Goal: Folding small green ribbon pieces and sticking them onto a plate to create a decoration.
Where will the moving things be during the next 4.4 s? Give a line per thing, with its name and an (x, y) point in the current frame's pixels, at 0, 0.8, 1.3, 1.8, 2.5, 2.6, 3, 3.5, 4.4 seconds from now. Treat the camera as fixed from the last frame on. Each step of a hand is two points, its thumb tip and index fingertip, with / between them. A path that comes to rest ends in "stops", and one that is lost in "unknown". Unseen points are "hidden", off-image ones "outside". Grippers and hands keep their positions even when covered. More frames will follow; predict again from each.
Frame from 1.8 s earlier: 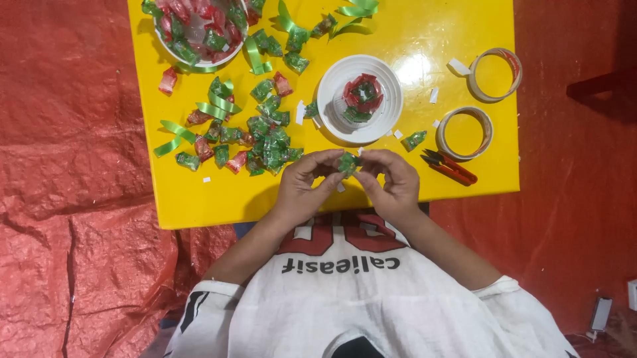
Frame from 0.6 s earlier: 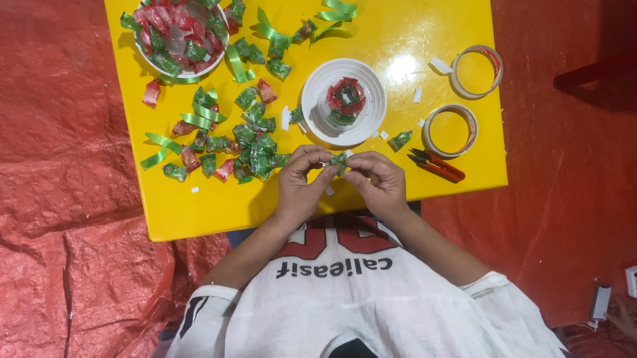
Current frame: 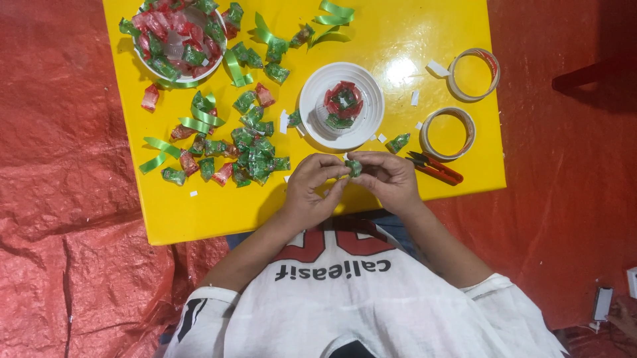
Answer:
green wrapped candy piece: (353, 167) (362, 121) (354, 121) (350, 122) (354, 124) (354, 123) (353, 132) (379, 137) (337, 156)
left hand: (345, 179)/(350, 170) (350, 97)/(343, 65) (351, 118)/(352, 76) (342, 134)/(353, 78) (342, 132)/(353, 82) (342, 132)/(353, 79) (342, 131)/(351, 73) (344, 139)/(340, 73) (341, 169)/(339, 137)
right hand: (350, 176)/(353, 156) (358, 129)/(363, 111) (354, 129)/(358, 108) (355, 128)/(359, 115) (359, 128)/(364, 124) (361, 128)/(365, 124) (358, 137)/(360, 136) (374, 142)/(380, 132) (364, 169)/(351, 164)

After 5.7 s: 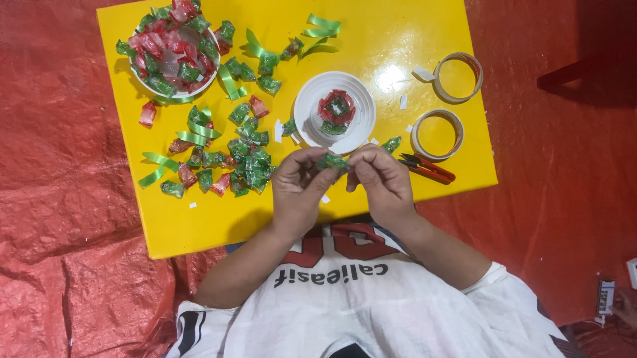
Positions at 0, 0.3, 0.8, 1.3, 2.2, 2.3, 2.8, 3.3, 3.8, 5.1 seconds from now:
green wrapped candy piece: (332, 161) (335, 163) (339, 168) (335, 163) (333, 161) (337, 163) (335, 160) (341, 159) (343, 164) (360, 173)
left hand: (335, 171)/(328, 151) (339, 172)/(330, 156) (347, 173)/(341, 162) (340, 168)/(336, 156) (338, 167)/(330, 157) (339, 170)/(333, 161) (343, 165)/(336, 157) (345, 164)/(341, 152) (339, 166)/(336, 153) (353, 167)/(352, 163)
right hand: (363, 163)/(348, 168) (357, 162)/(349, 160) (361, 158)/(352, 166) (355, 160)/(346, 159) (351, 153)/(342, 158) (355, 152)/(346, 159) (353, 154)/(344, 156) (359, 151)/(351, 150) (351, 168)/(347, 152) (350, 184)/(357, 161)

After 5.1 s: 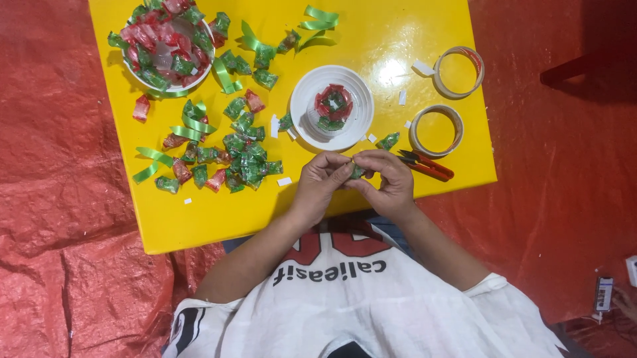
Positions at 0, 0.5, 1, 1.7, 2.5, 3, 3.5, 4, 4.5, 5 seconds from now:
green wrapped candy piece: (356, 171) (351, 156) (350, 158) (354, 154) (354, 122) (344, 122) stops
left hand: (350, 164)/(349, 160) (343, 152)/(347, 149) (343, 155)/(345, 149) (348, 160)/(352, 147) (336, 136)/(333, 124) (326, 133)/(322, 86) (326, 129)/(323, 84) (337, 125)/(346, 123) (336, 120)/(339, 120) (334, 119)/(336, 119)
right hand: (347, 182)/(353, 159) (350, 167)/(356, 149) (346, 167)/(353, 149) (350, 162)/(356, 144) (346, 132)/(354, 122) (344, 131)/(349, 122) (346, 130)/(350, 123) (346, 132)/(352, 122) (345, 134)/(351, 123) (350, 129)/(353, 123)

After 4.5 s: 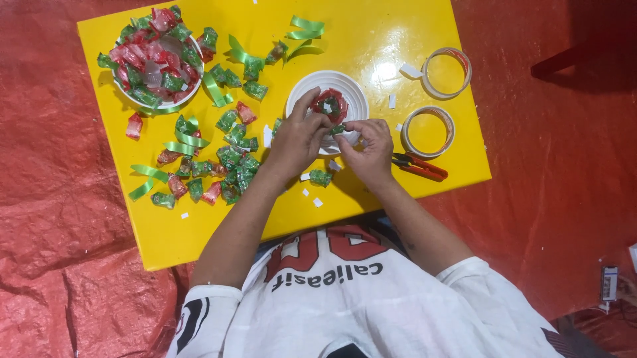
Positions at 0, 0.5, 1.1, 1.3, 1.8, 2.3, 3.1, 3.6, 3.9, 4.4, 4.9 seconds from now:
left hand: (328, 126)/(331, 126) (326, 126)/(328, 126) (325, 125)/(327, 124) (325, 125)/(327, 123) (326, 125)/(327, 123) (326, 125)/(327, 123) (318, 119)/(304, 84) (350, 139)/(332, 73) (348, 138)/(338, 79) (347, 141)/(342, 88) (346, 138)/(343, 94)
right hand: (338, 140)/(343, 128) (343, 134)/(345, 128) (345, 131)/(344, 129) (347, 127)/(344, 128) (345, 125)/(345, 125) (345, 127)/(344, 126) (334, 151)/(358, 118) (360, 128)/(371, 88) (357, 125)/(360, 96) (353, 127)/(357, 99) (351, 130)/(357, 99)

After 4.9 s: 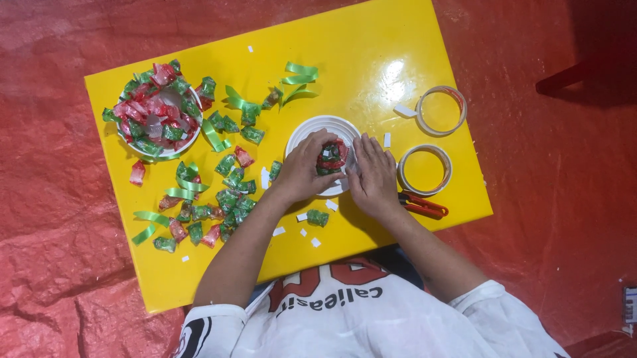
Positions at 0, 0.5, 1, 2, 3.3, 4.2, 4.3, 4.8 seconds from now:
green wrapped candy piece: (331, 170) (332, 173) (322, 190) stops
green wrapped candy piece: hidden hidden hidden hidden hidden (265, 197) (265, 205) (366, 188)
left hand: (342, 179)/(337, 138) (348, 182)/(333, 124) (202, 152)/(211, 102) (254, 228)/(247, 212) (254, 226)/(240, 205) (256, 223)/(245, 203) (256, 222)/(245, 203) (252, 227)/(240, 215)
right hand: (347, 169)/(352, 139) (354, 166)/(356, 138) (330, 211)/(327, 194) (272, 223)/(260, 211) (259, 224)/(245, 212) (267, 185)/(268, 196) (267, 193)/(265, 201) (358, 194)/(358, 179)

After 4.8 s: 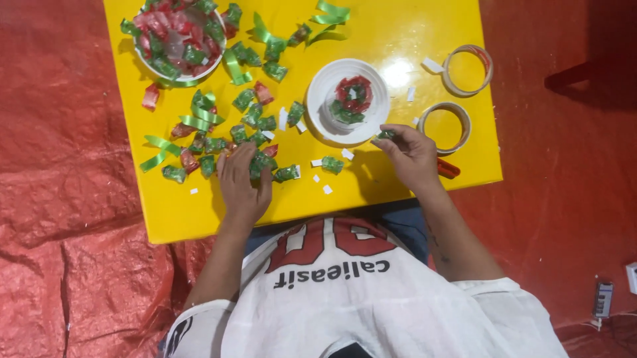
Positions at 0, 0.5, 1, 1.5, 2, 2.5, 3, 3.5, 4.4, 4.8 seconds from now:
green wrapped candy piece: (387, 135) (370, 155) (349, 165) (370, 146) (368, 133) (359, 129) stops
left hand: (267, 165)/(257, 148) (317, 183)/(317, 174) (317, 183)/(317, 174) (324, 172)/(324, 158) (352, 139)/(349, 76) (350, 140)/(347, 84) (350, 140)/(348, 88) (350, 140)/(348, 90) (350, 139)/(345, 86) (351, 139)/(348, 83)
right hand: (378, 140)/(379, 125) (365, 161)/(363, 154) (346, 171)/(342, 163) (367, 150)/(363, 138) (365, 136)/(368, 128) (361, 133)/(364, 126) stops

